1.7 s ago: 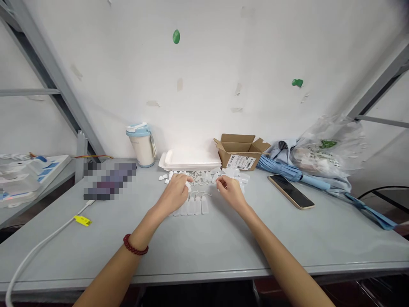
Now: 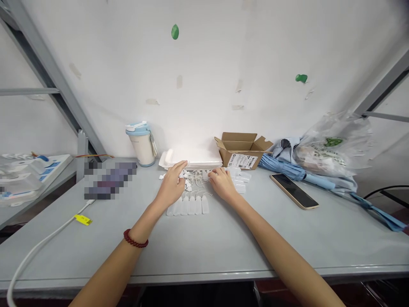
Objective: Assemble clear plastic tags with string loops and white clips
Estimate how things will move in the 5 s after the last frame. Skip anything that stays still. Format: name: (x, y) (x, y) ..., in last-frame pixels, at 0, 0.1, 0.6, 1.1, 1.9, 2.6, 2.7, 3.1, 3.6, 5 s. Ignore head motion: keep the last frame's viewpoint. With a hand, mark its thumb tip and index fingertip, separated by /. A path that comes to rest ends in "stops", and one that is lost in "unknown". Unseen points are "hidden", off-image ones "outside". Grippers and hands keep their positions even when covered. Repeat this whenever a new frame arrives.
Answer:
clear plastic tag: hidden hidden hidden hidden (201, 180) (204, 179) (204, 178) (204, 179) (204, 186) (212, 203)
left hand: (181, 178)/(190, 163) (182, 178)/(191, 162) (179, 174)/(185, 159) (180, 175)/(186, 162) (190, 183)/(199, 175) (196, 186)/(204, 175) (197, 187)/(205, 175) (200, 189)/(205, 172) (206, 191)/(208, 175) (213, 212)/(215, 205)
right hand: (213, 177)/(209, 177) (213, 176)/(209, 178) (204, 178)/(201, 172) (211, 181)/(207, 179) (204, 181)/(201, 176) (205, 183)/(203, 174) (205, 183)/(203, 171) (204, 182)/(202, 175) (204, 184)/(203, 180) (214, 198)/(213, 203)

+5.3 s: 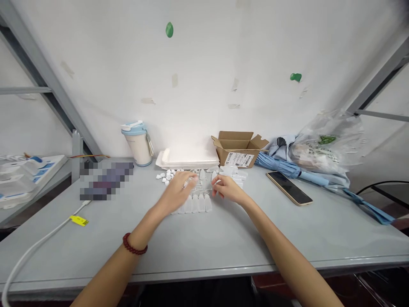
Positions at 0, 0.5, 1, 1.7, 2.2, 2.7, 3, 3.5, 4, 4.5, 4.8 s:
clear plastic tag: hidden hidden hidden (215, 181) (204, 179) (202, 182) (202, 183) (202, 184) (198, 186) (201, 182) (202, 179)
left hand: (195, 179)/(198, 177) (178, 181)/(186, 180) (189, 189)/(202, 188) (181, 172)/(192, 161) (197, 179)/(195, 183) (198, 179)/(196, 178) (198, 179)/(197, 180) (200, 181)/(196, 187) (200, 180)/(195, 192) (194, 172)/(200, 185) (199, 179)/(200, 178)
right hand: (215, 187)/(212, 185) (225, 186)/(210, 176) (225, 185)/(212, 180) (217, 174)/(217, 173) (208, 179)/(210, 176) (206, 183)/(205, 181) (206, 182)/(205, 181) (205, 184)/(201, 179) (198, 190)/(195, 184) (202, 182)/(200, 177) (205, 178)/(203, 176)

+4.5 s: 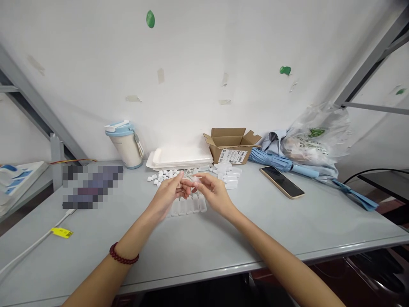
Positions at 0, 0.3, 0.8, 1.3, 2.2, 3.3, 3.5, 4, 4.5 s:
clear plastic tag: (194, 182) (195, 179) (196, 182) (201, 188) (209, 202) stops
left hand: (185, 172)/(193, 186) (191, 179)/(192, 178) (196, 186)/(199, 181) (202, 193)/(203, 178) (211, 212)/(211, 193) (170, 180)/(181, 180) (173, 182)/(184, 182) (173, 179)/(184, 176) (172, 175)/(182, 162)
right hand: (195, 182)/(192, 177) (197, 178)/(196, 176) (198, 177)/(200, 177) (198, 176)/(201, 179) (215, 196)/(216, 204) (209, 182)/(198, 180) (203, 181)/(199, 182) (207, 178)/(205, 179) (209, 177)/(205, 177)

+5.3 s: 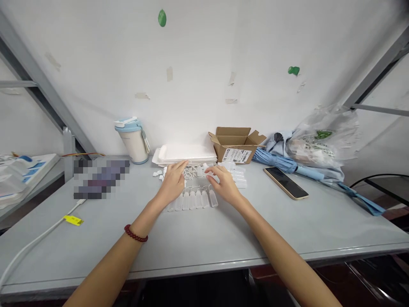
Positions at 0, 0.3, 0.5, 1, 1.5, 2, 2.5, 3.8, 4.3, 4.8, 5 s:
clear plastic tag: (208, 174) (205, 177) (203, 175) (201, 176) (202, 178) (205, 175) (202, 182) (221, 195) stops
left hand: (182, 174)/(190, 161) (189, 177)/(200, 164) (192, 181)/(202, 167) (196, 184)/(203, 168) (201, 188)/(208, 171) (206, 189)/(210, 176) (206, 187)/(206, 173) (222, 203)/(223, 191) (220, 204)/(221, 195) stops
right hand: (209, 176)/(205, 174) (204, 178)/(203, 177) (204, 179)/(205, 179) (204, 182)/(207, 180) (206, 181)/(205, 171) (208, 178)/(207, 173) (206, 183)/(205, 177) (224, 190)/(222, 192) (220, 193)/(222, 196) (214, 193)/(220, 197) (214, 193)/(221, 198)

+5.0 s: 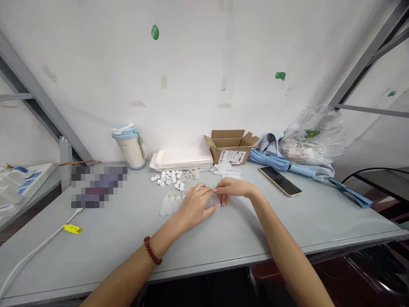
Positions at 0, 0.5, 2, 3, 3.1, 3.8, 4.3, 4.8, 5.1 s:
left hand: (215, 206)/(216, 197) (201, 185)/(203, 182) (183, 185)/(189, 182) (189, 183)/(194, 172) (189, 183)/(194, 172) (193, 185)/(193, 168) (193, 184)/(194, 170) (194, 187)/(198, 173) (194, 188)/(200, 174)
right hand: (210, 194)/(218, 199) (213, 185)/(217, 193) (201, 176)/(197, 178) (200, 178)/(204, 177) (200, 178)/(203, 176) (201, 178)/(204, 178) (199, 181)/(200, 177) stops

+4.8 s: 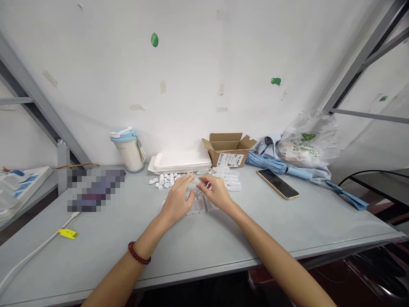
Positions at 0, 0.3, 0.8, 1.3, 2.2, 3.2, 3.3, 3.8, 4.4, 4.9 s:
clear plastic tag: (194, 182) (196, 183) (199, 181) (203, 176) (219, 187) (221, 199) stops
left hand: (192, 190)/(197, 176) (192, 191)/(198, 177) (195, 195)/(204, 180) (196, 193)/(206, 182) (220, 194)/(221, 181) (220, 206)/(221, 194) (220, 206)/(222, 196) (220, 207)/(222, 199) (169, 191)/(168, 193) (169, 192)/(172, 193)
right hand: (198, 185)/(197, 182) (198, 187)/(196, 180) (199, 185)/(195, 175) (201, 181)/(201, 173) (220, 188)/(217, 183) (221, 198)/(223, 200) (221, 199)/(223, 200) (222, 200)/(223, 202) (219, 193)/(225, 197) (222, 186)/(225, 189)

